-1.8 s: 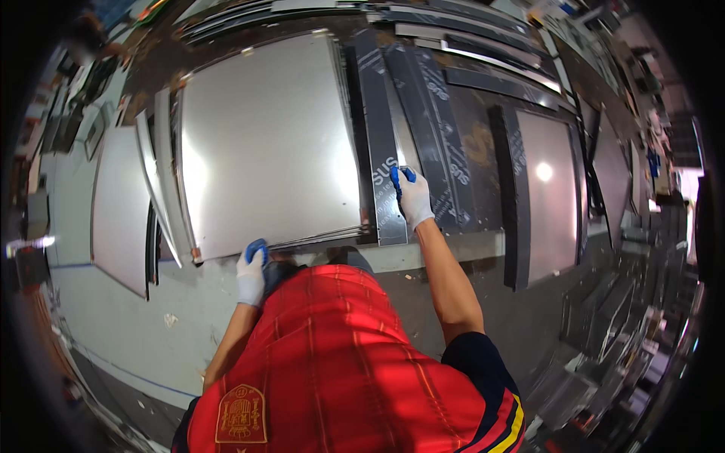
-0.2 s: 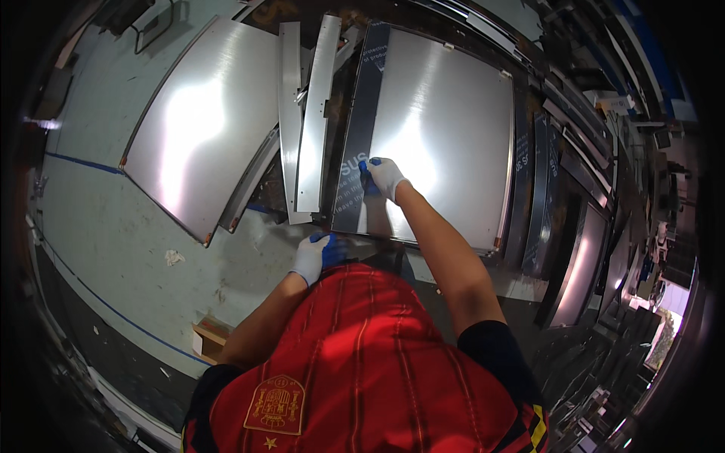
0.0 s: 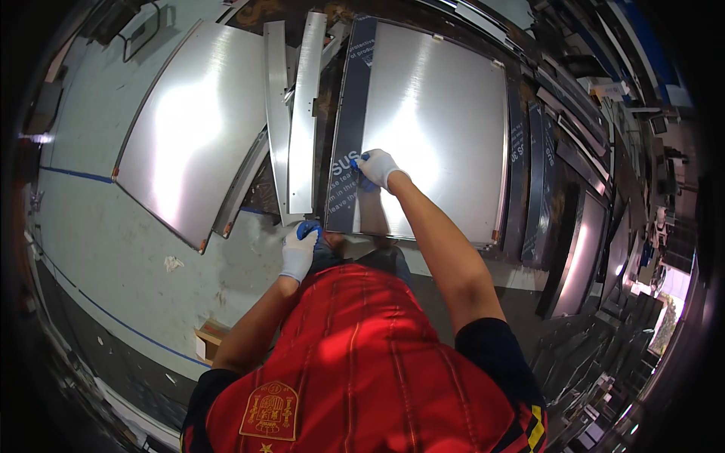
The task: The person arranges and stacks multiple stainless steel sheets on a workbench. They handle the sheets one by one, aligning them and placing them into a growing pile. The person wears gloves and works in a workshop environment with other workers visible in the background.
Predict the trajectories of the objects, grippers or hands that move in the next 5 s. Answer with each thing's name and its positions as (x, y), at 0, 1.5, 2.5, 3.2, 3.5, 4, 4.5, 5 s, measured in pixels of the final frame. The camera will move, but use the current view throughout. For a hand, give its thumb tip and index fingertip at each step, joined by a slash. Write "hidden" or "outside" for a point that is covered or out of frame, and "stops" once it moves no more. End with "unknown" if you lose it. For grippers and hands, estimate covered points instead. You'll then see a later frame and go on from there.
dark film-covered steel strip: (349, 125) (351, 118) (349, 100) stops
dark film-covered steel strip: (517, 170) (517, 170) (519, 159) (519, 163) (519, 166) (530, 161) (507, 176) (483, 146)
left hand: (317, 230)/(317, 226) (362, 169)/(334, 143) (329, 175)/(309, 156) (317, 193)/(294, 175) (315, 190)/(291, 172) (388, 185)/(375, 150) (439, 180)/(442, 145) (483, 168)/(448, 158)
right hand: (356, 160)/(359, 166) (364, 239)/(363, 230) (496, 233)/(509, 231) (489, 235)/(504, 229) (488, 234)/(503, 228) (503, 249)/(521, 236) (549, 234)/(575, 219) (472, 253)/(468, 245)

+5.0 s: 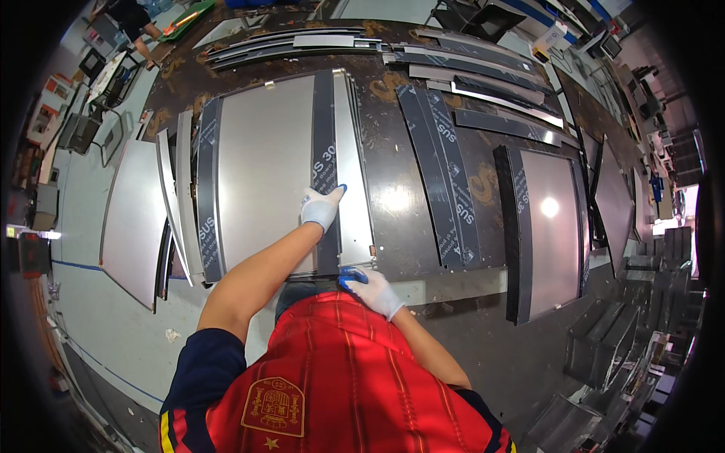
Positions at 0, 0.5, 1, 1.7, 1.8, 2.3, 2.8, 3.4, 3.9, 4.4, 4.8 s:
dark film-covered steel strip: (206, 185) (206, 185) (206, 185) (206, 185) (206, 185) (206, 185) (206, 185) (205, 173) (202, 178) (271, 187) (452, 219)
dark film-covered steel strip: (325, 168) (349, 169) (350, 170) (349, 158) (351, 157) (352, 160) (349, 158) (349, 151) (353, 161) (453, 196) (552, 272)
large stainless steel sheet: (281, 172) (281, 172) (281, 172) (281, 172) (281, 172) (281, 172) (281, 172) (279, 170) (279, 180) (369, 194) (499, 249)
left hand: (343, 188)/(312, 193) (346, 193)/(333, 192) (336, 198)/(335, 188) (344, 199)/(332, 179) (346, 202)/(340, 174) (341, 256)/(373, 241) (375, 244)/(390, 223) (230, 238)/(202, 225) (208, 235)/(195, 229) (240, 231)/(247, 233) (387, 236)/(380, 243)
right hand: (348, 281)/(346, 274) (366, 264)/(362, 268) (367, 260)/(363, 262) (357, 275)/(354, 279) (351, 280)/(348, 284) (337, 267)/(334, 280) (359, 269)/(358, 275) (348, 240)/(384, 217) (360, 232)/(385, 232) (454, 274)/(454, 278) (530, 324)/(523, 329)

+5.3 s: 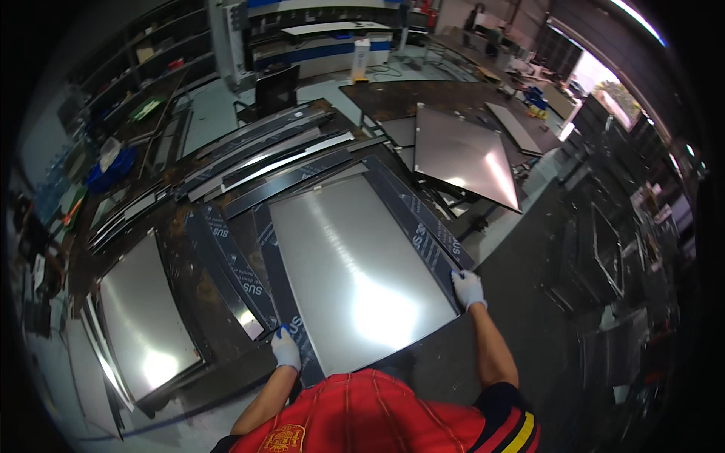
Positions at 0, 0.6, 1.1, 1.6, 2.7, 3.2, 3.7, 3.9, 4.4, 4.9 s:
dark film-covered steel strip: (280, 289) (315, 269) (318, 276) (309, 263) stops
dark film-covered steel strip: (417, 232) (418, 209) (413, 200) stops
large stainless steel sheet: (351, 266) (367, 244) (366, 239) (358, 234) stops
dark film-covered steel strip: (221, 272) (221, 272) (221, 272) (221, 272) (215, 256) (166, 284) (138, 321) (137, 322) (145, 322) (154, 307)
left hand: (282, 325)/(285, 326) (355, 323)/(319, 323) (361, 325)/(330, 325) (286, 361)/(289, 362) (184, 386)/(186, 398) (177, 374)/(184, 370) (168, 385)/(172, 376) (167, 388)/(171, 379) (173, 389)/(178, 383) (166, 378)/(169, 372)
right hand: (454, 272)/(459, 277) (446, 262)/(463, 249) (449, 260)/(466, 246) (335, 300)/(344, 273) (250, 309)/(258, 282) (183, 319)/(189, 300) (165, 347)/(165, 343) (169, 353)/(167, 350) (174, 357)/(174, 349) (183, 340)/(184, 334)

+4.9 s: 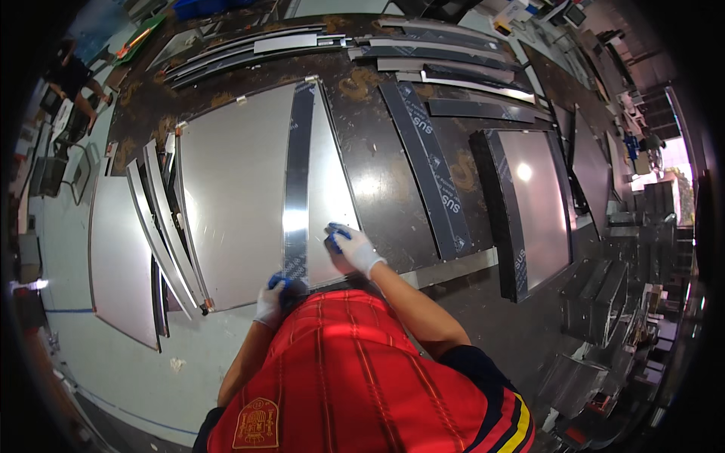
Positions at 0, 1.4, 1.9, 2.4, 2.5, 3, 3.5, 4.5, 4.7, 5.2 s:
dark film-covered steel strip: (298, 181) (323, 167) (326, 171) stops
dark film-covered steel strip: (419, 161) (419, 161) (419, 161) (419, 161) (419, 161) (419, 161) (419, 161) (412, 168) (410, 170) (391, 164)
left hand: (282, 280)/(285, 270) (328, 236)/(323, 222) (325, 235)/(321, 222) (333, 230)/(326, 225) (337, 231)/(325, 221) (336, 267)/(369, 245) (345, 261)/(366, 235) (347, 201)/(328, 171) (365, 241)/(345, 216) (391, 219)/(394, 211)
right hand: (335, 235)/(331, 225) (345, 240)/(348, 230) (356, 273)/(359, 266) (351, 282)/(352, 288) (340, 287)/(341, 292) (336, 273)/(331, 288) (333, 274)/(327, 284) (415, 265)/(437, 246) (411, 262)/(435, 244) (401, 256)/(402, 238)

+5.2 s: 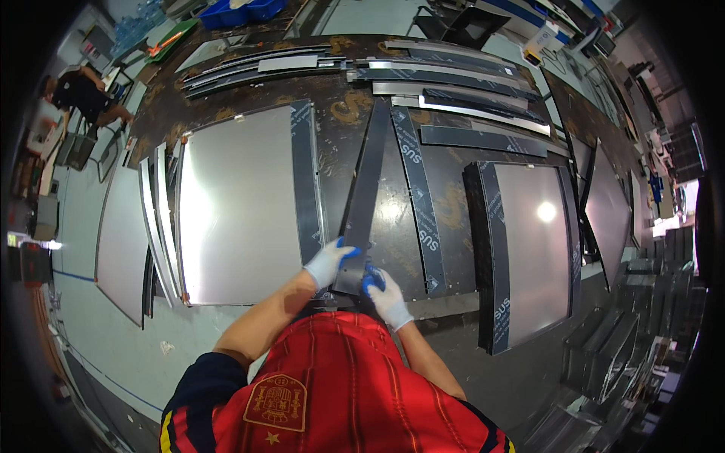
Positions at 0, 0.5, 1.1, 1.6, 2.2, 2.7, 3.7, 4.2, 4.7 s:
dark film-covered steel strip: (365, 193) (294, 241) (226, 204) (194, 221) (195, 228) (197, 223) (193, 210) (186, 213) (185, 217)
left hand: (356, 248)/(364, 241) (234, 310)/(251, 296) (210, 288)/(214, 276) (212, 305)/(218, 302) (204, 303)/(207, 302) (208, 304)/(208, 300) (216, 268)/(205, 253) (213, 270)/(190, 261) (209, 276)/(188, 274)
right hand: (364, 286)/(370, 269) (407, 215)/(399, 170) (270, 266)/(279, 252) (220, 269)/(222, 261) (216, 262)/(225, 264) (214, 261)/(225, 258) (223, 309)/(226, 303) (307, 264)/(333, 246) (319, 272)/(346, 261)

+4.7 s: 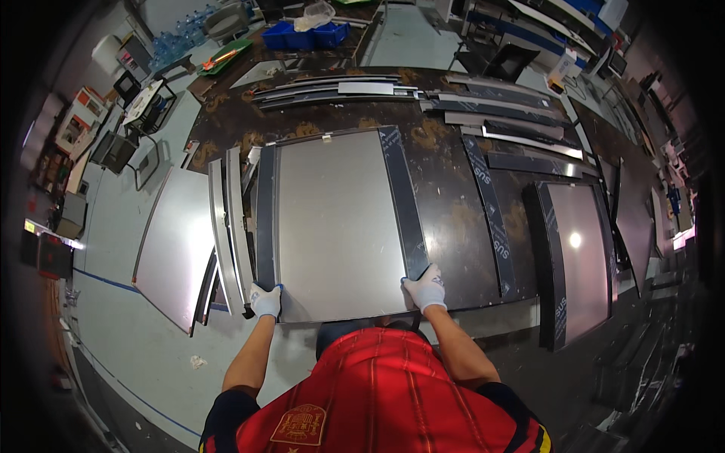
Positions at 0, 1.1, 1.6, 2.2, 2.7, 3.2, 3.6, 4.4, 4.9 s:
dark film-covered steel strip: (406, 210) (545, 294) (610, 272) (606, 253) (614, 249) stops
dark film-covered steel strip: (266, 221) (420, 248) (549, 264) (536, 271) (553, 265) stops
large stainless steel sheet: (336, 221) (479, 272) (573, 271) (569, 262) (581, 257) stops
left hand: (279, 286)/(254, 283) (385, 259)/(372, 258) (515, 279)/(508, 284) (532, 235)/(523, 222) (534, 182)/(524, 170) (529, 175)/(518, 176) (526, 175)/(513, 171) (525, 292)/(509, 280) (402, 305)/(385, 290)
right hand: (404, 281)/(428, 271) (526, 353)/(526, 355) (609, 315)/(607, 321) (577, 341)/(577, 345) (556, 347)/(560, 344) (559, 348)/(561, 348) (559, 346)/(561, 347) (554, 338)/(536, 342) (561, 333)/(548, 334)

